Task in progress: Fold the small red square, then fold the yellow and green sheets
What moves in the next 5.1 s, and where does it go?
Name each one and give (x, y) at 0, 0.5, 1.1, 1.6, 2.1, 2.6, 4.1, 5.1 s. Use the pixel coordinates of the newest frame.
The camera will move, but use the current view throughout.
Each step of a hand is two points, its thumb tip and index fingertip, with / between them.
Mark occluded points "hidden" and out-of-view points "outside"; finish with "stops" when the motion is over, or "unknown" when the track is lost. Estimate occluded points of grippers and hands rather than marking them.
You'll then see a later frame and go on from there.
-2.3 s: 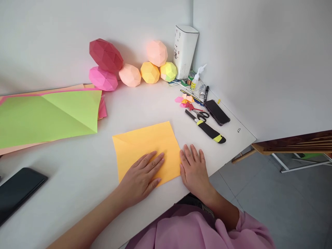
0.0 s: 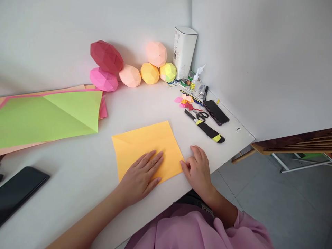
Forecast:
right hand: (183, 160)/(186, 168) (183, 160)/(187, 167) (182, 160)/(187, 167) (185, 159)/(181, 151) (189, 161)/(183, 155) (178, 167)/(184, 151) (191, 162)/(186, 154) (184, 159)/(180, 156)

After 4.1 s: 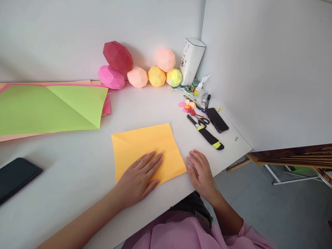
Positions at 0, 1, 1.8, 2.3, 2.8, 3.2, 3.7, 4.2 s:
left hand: (159, 181)/(165, 159) (159, 180)/(164, 157) (160, 179)/(165, 158) (160, 181)/(164, 158) (160, 180)/(164, 158) (155, 183)/(159, 162) (135, 196)/(139, 161) (133, 200)/(138, 162)
right hand: (191, 166)/(186, 158) (185, 163)/(180, 160) (178, 163)/(176, 158) (167, 169)/(167, 156) (190, 162)/(184, 156) (170, 171)/(164, 162) (161, 175)/(162, 161) (149, 182)/(149, 164)

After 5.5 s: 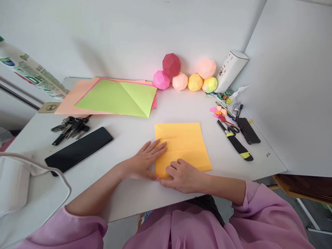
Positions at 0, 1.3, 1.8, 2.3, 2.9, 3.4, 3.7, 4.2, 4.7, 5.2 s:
yellow paper sheet: (181, 148) (181, 148) (181, 148) (181, 148) (181, 148) (181, 148) (181, 132) (183, 134) (180, 134) (172, 130)
left hand: (160, 176)/(168, 148) (162, 179)/(168, 147) (161, 180)/(169, 146) (159, 178)/(171, 146) (168, 160)/(172, 153) (168, 159)/(172, 150) (165, 154)/(172, 147) (170, 156)/(176, 155) (171, 161)/(175, 163) (162, 154)/(172, 151)
right hand: (172, 178)/(160, 180) (220, 174)/(206, 172) (228, 169)/(218, 170) (192, 175)/(184, 163) (187, 153)/(179, 147) (186, 151)/(179, 147) (188, 147)/(183, 148) (178, 156)/(172, 160) (176, 158)/(172, 163) (199, 139)/(196, 143)

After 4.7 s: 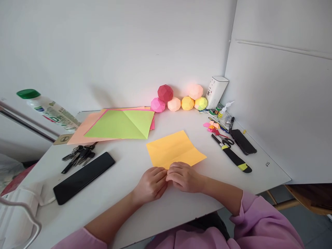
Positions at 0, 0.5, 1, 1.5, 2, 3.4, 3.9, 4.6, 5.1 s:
yellow paper sheet: (174, 151) (166, 149) (169, 150) (175, 151) (176, 152) (186, 150) stops
left hand: (167, 179)/(171, 181) (158, 173)/(167, 169) (159, 174)/(168, 170) (168, 177)/(174, 176) (165, 176)/(167, 183) (158, 162)/(160, 163) (158, 164)/(162, 164) stops
right hand: (172, 176)/(168, 182) (192, 155)/(189, 159) (190, 158)/(188, 156) (174, 171)/(177, 176) (174, 173)/(176, 176) (184, 157)/(184, 161) (185, 158)/(183, 161) (184, 158)/(183, 161) (189, 151)/(189, 145)

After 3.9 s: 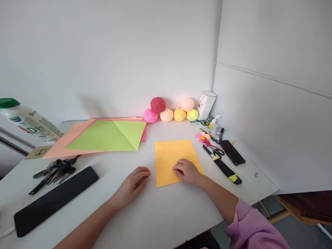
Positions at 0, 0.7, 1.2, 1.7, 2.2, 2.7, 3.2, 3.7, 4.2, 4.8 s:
yellow paper sheet: (177, 161) (177, 161) (176, 159) (176, 161) (170, 162) (171, 163) (171, 164) (169, 162) (159, 159) (159, 161)
left hand: (146, 178)/(151, 178) (147, 178)/(151, 178) (146, 179)/(151, 177) (153, 188)/(158, 173) (159, 187)/(166, 184) (160, 188)/(163, 189) (159, 189)/(164, 189) (156, 189)/(161, 192) (151, 184)/(154, 188) (152, 188)/(157, 190)
right hand: (176, 170)/(174, 173) (175, 170)/(174, 174) (181, 162)/(181, 156) (182, 164)/(185, 165) (176, 167)/(177, 169) (162, 185)/(165, 184) (162, 187)/(164, 191) (165, 184)/(168, 191) (187, 160)/(183, 159) (172, 174)/(171, 179)

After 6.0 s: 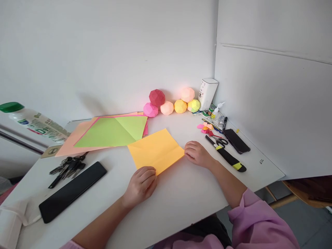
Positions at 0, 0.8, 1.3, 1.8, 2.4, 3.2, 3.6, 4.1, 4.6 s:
yellow paper sheet: (155, 152) (165, 151) (170, 148) (174, 147) (173, 147) (173, 147) (173, 147) (171, 153) (162, 158)
left hand: (155, 177)/(159, 180) (157, 177)/(161, 178) (152, 172)/(155, 174) (150, 168)/(153, 166) (151, 169)/(154, 165) (151, 169)/(154, 165) (151, 169)/(154, 165) (148, 166)/(145, 151) (149, 164)/(154, 163)
right hand: (187, 153)/(186, 157) (174, 165)/(175, 171) (178, 161)/(177, 165) (178, 163)/(177, 165) (178, 164)/(176, 164) (178, 164)/(176, 164) (179, 161)/(178, 165) (191, 146)/(188, 148) (189, 145)/(186, 148)

